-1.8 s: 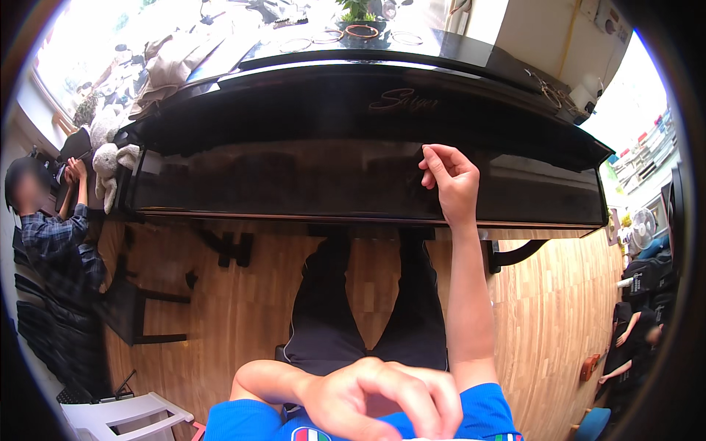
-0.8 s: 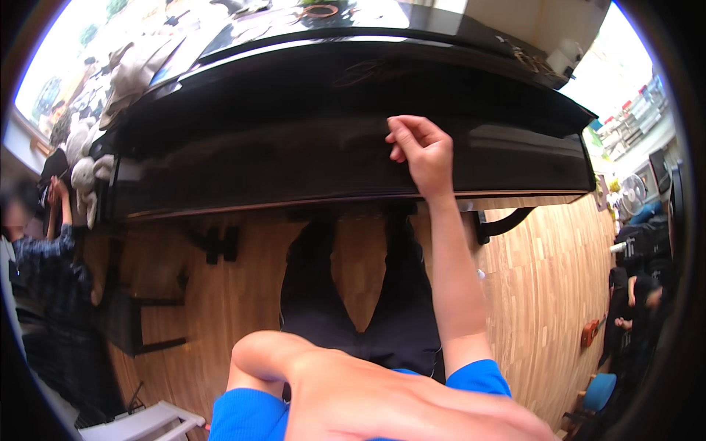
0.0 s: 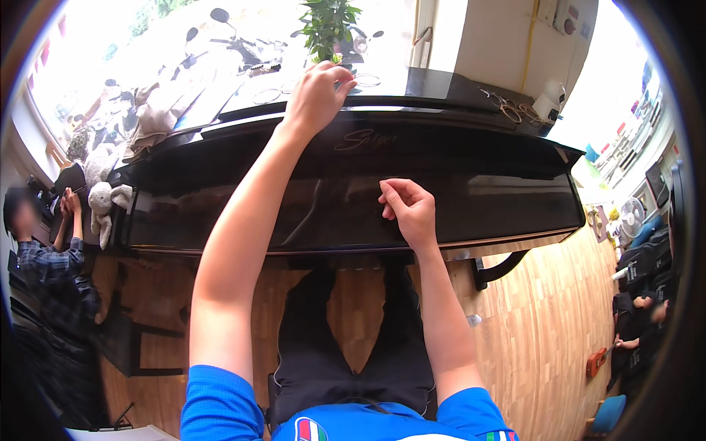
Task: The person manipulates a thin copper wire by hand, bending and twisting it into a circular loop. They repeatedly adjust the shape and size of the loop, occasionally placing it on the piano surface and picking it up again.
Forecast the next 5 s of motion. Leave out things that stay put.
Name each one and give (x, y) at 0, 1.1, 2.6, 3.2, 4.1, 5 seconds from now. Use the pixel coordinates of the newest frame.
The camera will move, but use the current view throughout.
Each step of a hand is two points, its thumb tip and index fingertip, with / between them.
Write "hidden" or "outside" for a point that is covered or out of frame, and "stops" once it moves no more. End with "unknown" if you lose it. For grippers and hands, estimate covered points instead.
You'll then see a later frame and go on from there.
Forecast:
coiled copper wire: hidden (351, 169) (363, 191) (366, 192) (370, 198) (368, 186)
left hand: (354, 85)/(349, 84) (338, 161)/(346, 159) (356, 180)/(360, 176) (359, 181)/(363, 176) (364, 180)/(367, 176) (358, 172)/(363, 166)
right hand: (386, 187)/(382, 186) (380, 185)/(379, 177) (419, 417)/(418, 413) (422, 424)/(422, 416) (432, 415)/(432, 412) (413, 411)/(417, 407)

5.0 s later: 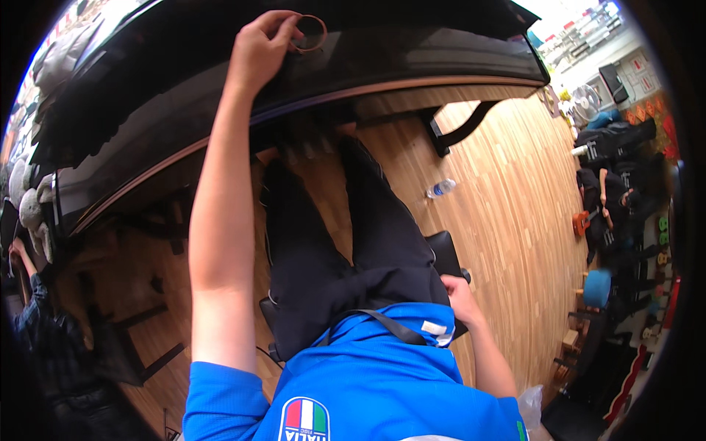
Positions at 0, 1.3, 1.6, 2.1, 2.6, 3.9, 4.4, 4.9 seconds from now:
coiled copper wire: (309, 33) (262, 31) (260, 37) (260, 32) (259, 38) (265, 40) stops
black smartphone: hidden (469, 299) (505, 231) (477, 25) (467, 27) (464, 288) hidden hidden
left hand: (295, 19)/(299, 14) (243, 22)/(247, 18) (244, 27)/(248, 22) (246, 23)/(250, 20) (244, 27)/(248, 24) (250, 29)/(256, 24) stops
right hand: (428, 292)/(430, 287) (468, 304)/(452, 295) (513, 248)/(502, 227) (488, 27)/(469, 18) (481, 29)/(463, 20) (466, 273)/(464, 292) (425, 287)/(436, 269) (431, 294)/(431, 262)

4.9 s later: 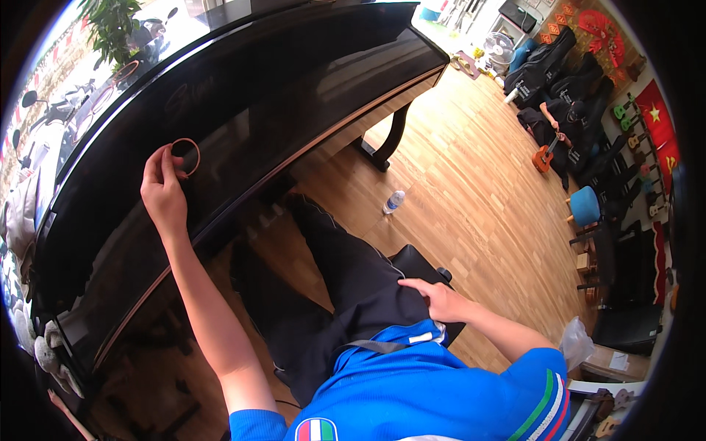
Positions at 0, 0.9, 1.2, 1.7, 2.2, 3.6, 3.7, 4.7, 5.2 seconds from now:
coiled copper wire: (184, 157) (185, 160) (188, 158) (190, 160) (192, 158) (201, 132) (200, 132) (198, 134) (193, 144)
left hand: (168, 152)/(170, 144) (169, 153)/(173, 146) (171, 153)/(174, 146) (174, 154)/(178, 146) (175, 153)/(179, 146) (206, 151)/(205, 137) (205, 149)/(205, 137) (155, 139)/(189, 132) (187, 140)/(180, 133)
right hand: (413, 307)/(401, 281) (406, 290)/(401, 284) (407, 294)/(404, 290) (414, 292)/(409, 289) (402, 250)/(398, 244) (202, 123)/(200, 126) (202, 124)/(199, 125) (203, 121)/(201, 122) (199, 126)/(196, 128)

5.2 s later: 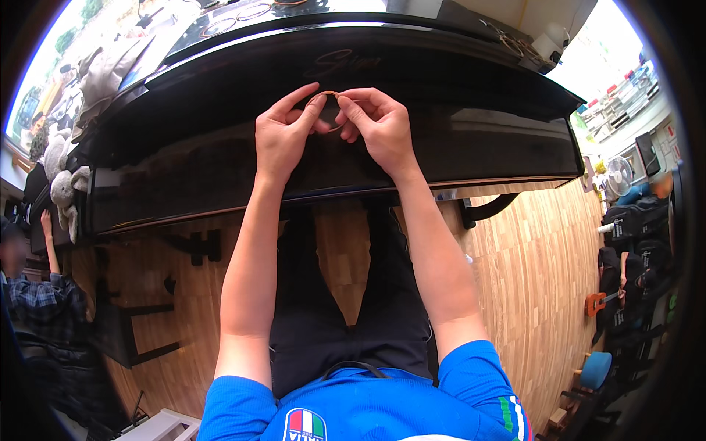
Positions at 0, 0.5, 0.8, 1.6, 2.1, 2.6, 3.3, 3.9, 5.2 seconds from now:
coiled copper wire: (327, 111) (339, 104) (342, 95) (342, 104) (335, 118) (333, 113) (327, 97) (330, 96) (324, 124)
left hand: (323, 104)/(318, 91) (317, 98)/(323, 87) (312, 95)/(319, 91) (321, 106)/(334, 109) (331, 114)/(334, 117) (310, 93)/(334, 102) (309, 94)/(323, 93) (315, 100)/(313, 87) (315, 100)/(324, 95)
right hand: (343, 100)/(339, 99) (356, 91)/(351, 89) (362, 87)/(357, 85) (357, 94)/(350, 96) (345, 103)/(340, 104) (348, 99)/(343, 100) (345, 100)/(340, 98) (349, 101)/(346, 96) (351, 94)/(352, 86)

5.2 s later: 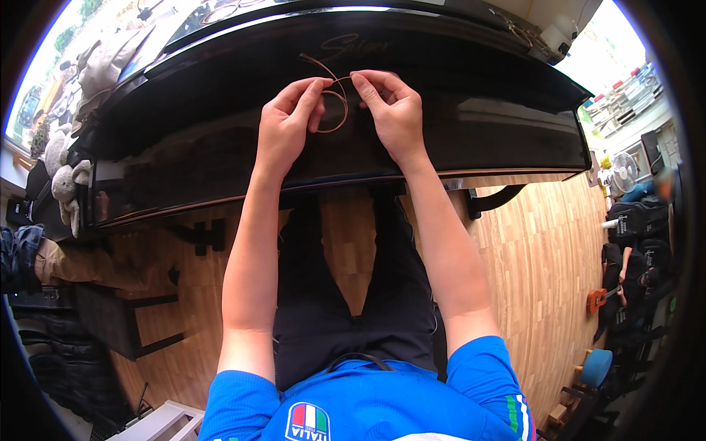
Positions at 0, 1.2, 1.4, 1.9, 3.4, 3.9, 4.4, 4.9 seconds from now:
coiled copper wire: (329, 110) (339, 107) (341, 107) (334, 112) (349, 111) (345, 108) stops
left hand: (320, 86)/(329, 81) (337, 98)/(335, 88) (337, 95)/(337, 88) (311, 84)/(310, 82) (333, 96)/(334, 79) (336, 101)/(336, 81) (334, 99)/(340, 96) (339, 101)/(342, 94)
right hand: (357, 80)/(358, 72) (350, 87)/(348, 87) stops

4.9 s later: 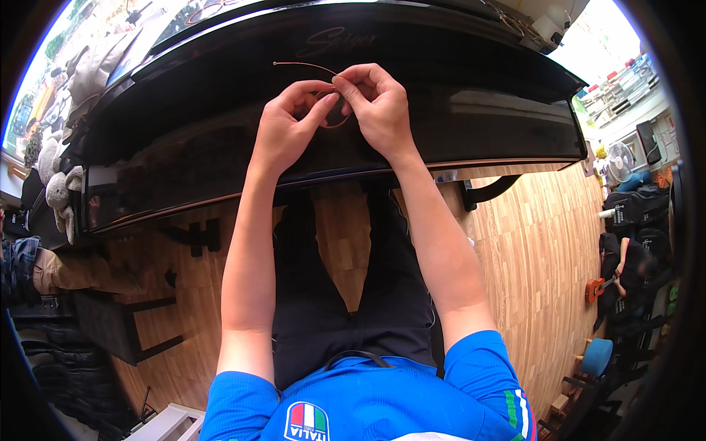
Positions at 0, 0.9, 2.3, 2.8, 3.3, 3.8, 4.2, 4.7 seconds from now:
coiled copper wire: (332, 107) (345, 85) (357, 88) (345, 104) (334, 114) (320, 107) (318, 103) (309, 101)
left hand: (327, 95)/(331, 88) (306, 84)/(304, 76) (305, 92)/(318, 74) (321, 99)/(330, 80) (325, 102)/(331, 83) (311, 89)/(315, 76) (308, 86)/(311, 73) (299, 80)/(299, 66)
right hand: (337, 81)/(340, 80) (365, 64)/(367, 66) (380, 61)/(384, 63) (354, 70)/(356, 69) (342, 82)/(350, 84) (336, 88)/(330, 82) (346, 80)/(341, 74) (382, 59)/(399, 52)

